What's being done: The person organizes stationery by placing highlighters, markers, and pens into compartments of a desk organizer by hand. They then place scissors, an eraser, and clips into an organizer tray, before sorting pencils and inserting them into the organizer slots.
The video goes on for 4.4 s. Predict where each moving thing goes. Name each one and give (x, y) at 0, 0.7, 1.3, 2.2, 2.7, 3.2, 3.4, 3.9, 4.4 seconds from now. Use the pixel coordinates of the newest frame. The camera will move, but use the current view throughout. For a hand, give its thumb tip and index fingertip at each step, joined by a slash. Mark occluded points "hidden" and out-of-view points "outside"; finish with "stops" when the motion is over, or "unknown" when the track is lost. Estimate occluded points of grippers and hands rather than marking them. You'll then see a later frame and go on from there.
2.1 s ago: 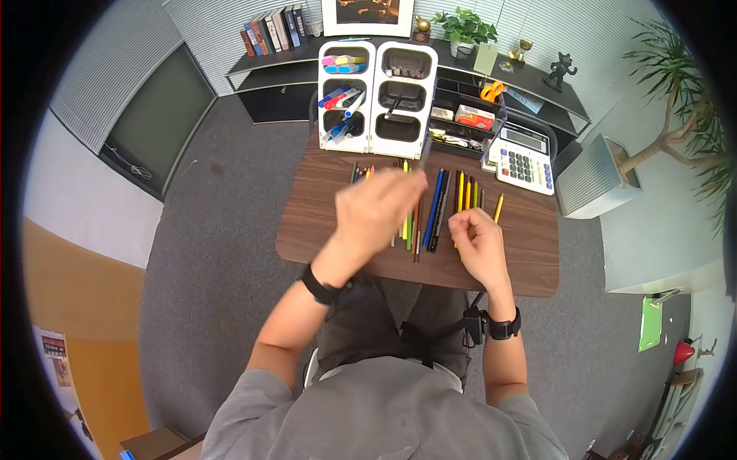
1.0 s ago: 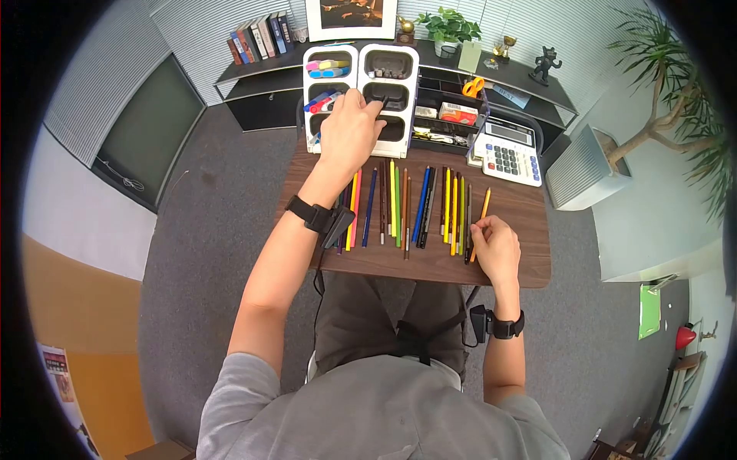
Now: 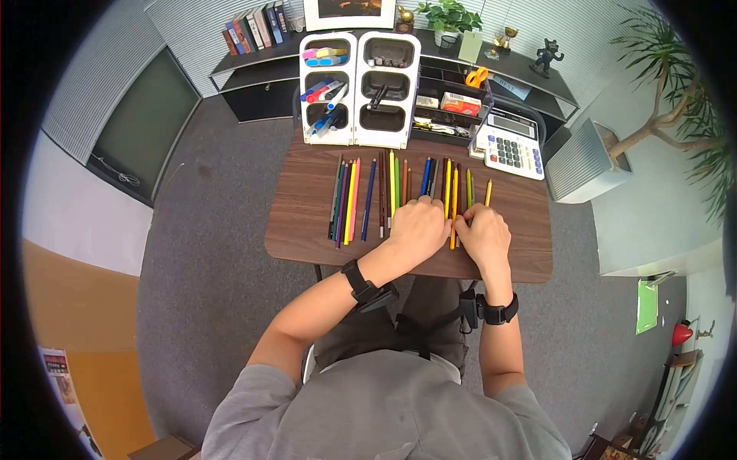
black pen: (470, 198) (445, 181) (377, 117) (378, 95) stops
left hand: (449, 223)/(434, 216) (448, 241)/(456, 226) (370, 152)/(368, 147) (380, 110)/(374, 106) (420, 210)/(411, 206) (431, 231)/(413, 226) (430, 230)/(413, 228) (430, 227)/(413, 227) (433, 224)/(414, 214)
right hand: (461, 219)/(469, 220) (458, 199)/(450, 205) (429, 243)/(431, 217) (426, 253)/(429, 221) (435, 237)/(439, 219) (473, 218)/(479, 216) (484, 217)/(492, 216) (472, 214)/(480, 209) (423, 188)/(415, 201)

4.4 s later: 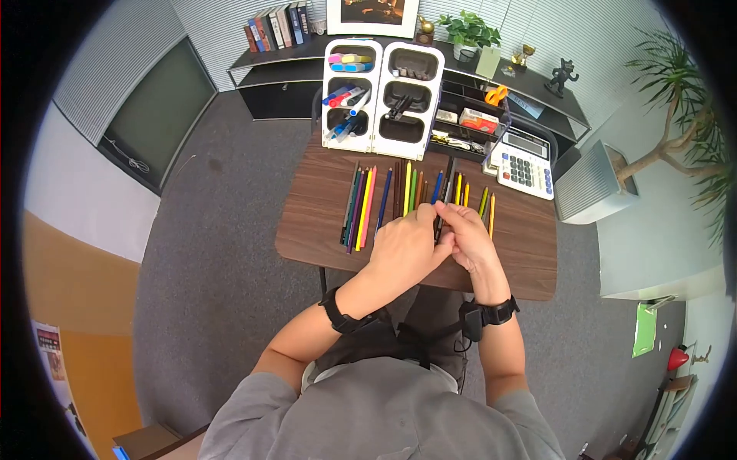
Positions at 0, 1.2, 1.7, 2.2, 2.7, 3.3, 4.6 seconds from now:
bunch of black pens: (444, 195) (401, 112) stops
left hand: (446, 237)/(428, 226) (406, 144)/(407, 134) (408, 126)/(402, 114) (364, 157)/(353, 151) (395, 241)/(386, 237) (397, 231)/(387, 227) (412, 235)/(397, 238)
right hand: (438, 200)/(430, 213) (412, 113)/(397, 132) (438, 136)/(427, 147) (446, 163)/(438, 159) (435, 230)/(446, 227) (416, 237)/(412, 220) (405, 206)/(397, 220)

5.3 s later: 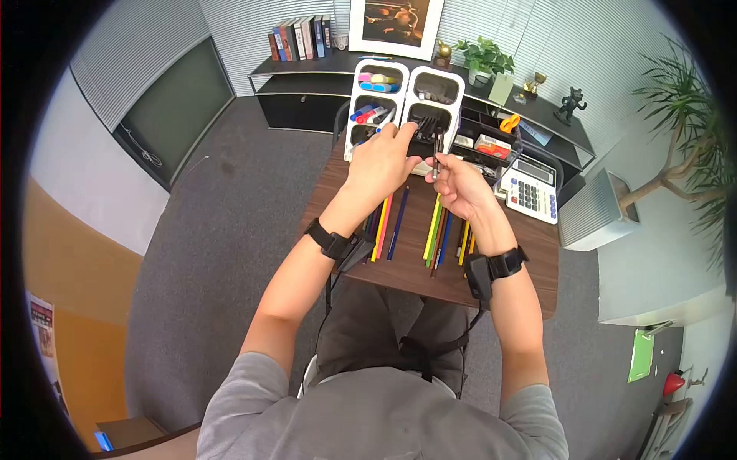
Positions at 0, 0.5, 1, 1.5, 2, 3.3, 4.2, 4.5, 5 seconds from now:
bunch of dark brown pencils: (436, 149) (431, 134) (430, 130) stops
gray pencil: (368, 212) (368, 212) (368, 212) (368, 212) (368, 212) (415, 208) (404, 127) (416, 131) (419, 127)
left hand: (415, 160)/(412, 128) (417, 149)/(414, 130) (420, 146)/(421, 130) (419, 149)/(414, 125) (358, 186)/(352, 184) (390, 240)/(382, 244) (393, 146)/(393, 137) (409, 141)/(408, 133) (409, 136)/(405, 136)
right hand: (437, 152)/(428, 161) (438, 136)/(433, 144) (438, 129)/(428, 138) (433, 138)/(431, 147) (457, 173)/(450, 177) (416, 243)/(407, 246) (479, 234)/(461, 243) (498, 242)/(480, 251) (517, 247)/(500, 254)

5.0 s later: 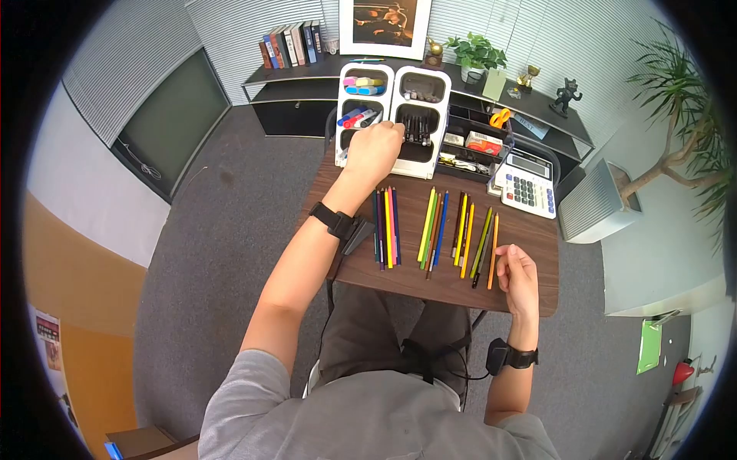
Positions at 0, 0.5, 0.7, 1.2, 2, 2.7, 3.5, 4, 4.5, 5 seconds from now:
bunch of pink, yellow and dark pencils: (387, 228) (387, 228) (387, 228) (393, 225) (403, 217) (399, 207) (398, 199) (398, 184) (400, 174) (401, 156)
bunch of yellow and olive pencils: (481, 244) (481, 244) (481, 244) (460, 227) (446, 216) (451, 221) stops
left hand: (397, 138)/(393, 138) (396, 151)/(388, 131) (393, 199)/(381, 185) (398, 240)/(374, 222) (398, 235)/(382, 232) (388, 230)/(380, 228) (394, 227)/(383, 220) (403, 185)/(408, 193) (403, 183)/(406, 195) (406, 167)/(412, 175)
right hand: (512, 244)/(495, 253) (514, 246)/(510, 250) (496, 250)/(508, 249) (466, 247)/(486, 235) (447, 242)/(465, 227) (388, 217)/(391, 227) (391, 210)/(387, 223) (396, 165)/(392, 177) (399, 156)/(394, 168) (411, 156)/(409, 170)

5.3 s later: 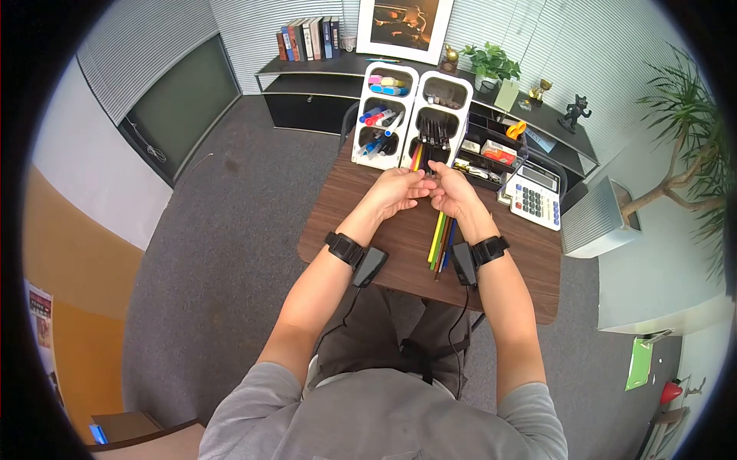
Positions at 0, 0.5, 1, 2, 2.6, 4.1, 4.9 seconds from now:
bunch of yellow and olive pencils: (484, 222) (484, 222) (481, 237) (477, 236) (474, 225) (436, 178) (432, 162)
left hand: (422, 171)/(428, 177) (424, 188)/(419, 194) (449, 250)/(425, 235) (447, 255)/(428, 237) (463, 261)/(454, 267) (444, 189)/(446, 207) (443, 183)/(446, 192)
right hand: (430, 161)/(425, 172) (451, 172)/(439, 186) (481, 247)/(493, 249) (475, 249)/(484, 254) (469, 239)/(466, 243) (432, 167)/(427, 182) (435, 166)/(434, 185)

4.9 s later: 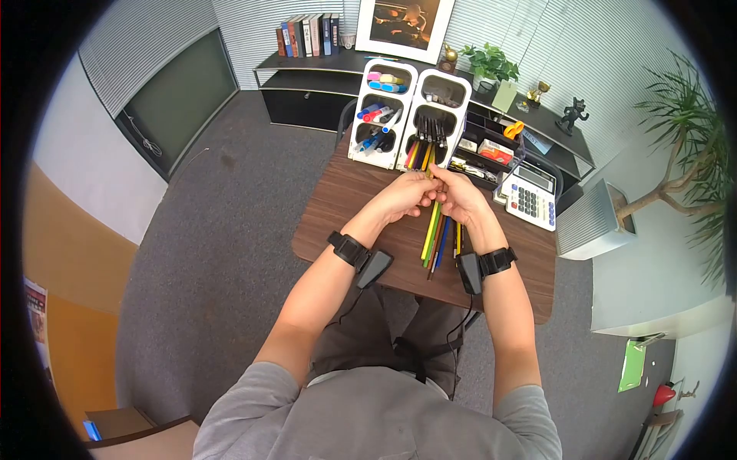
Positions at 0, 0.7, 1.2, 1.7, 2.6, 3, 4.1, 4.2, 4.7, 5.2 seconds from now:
bunch of yellow and brown pencils: (458, 238) (458, 238) (458, 238) (459, 225) (465, 213) (439, 188) (423, 162) (423, 160) (419, 154) (420, 153)
left hand: (439, 181)/(442, 190) (429, 178)/(430, 188) (427, 175)/(430, 183) (445, 252)/(417, 236) (459, 246)/(446, 261) (427, 220)/(430, 240) (409, 165)/(414, 181) (410, 166)/(417, 178) (412, 174)/(412, 189) (414, 171)/(401, 182)
right hand: (432, 164)/(430, 183) (440, 172)/(435, 184) (452, 185)/(442, 187) (455, 233)/(469, 238) (459, 223)/(451, 228) (428, 201)/(421, 212) (425, 170)/(415, 185) (428, 176)/(415, 187) (455, 211)/(451, 217) (446, 230)/(450, 235)

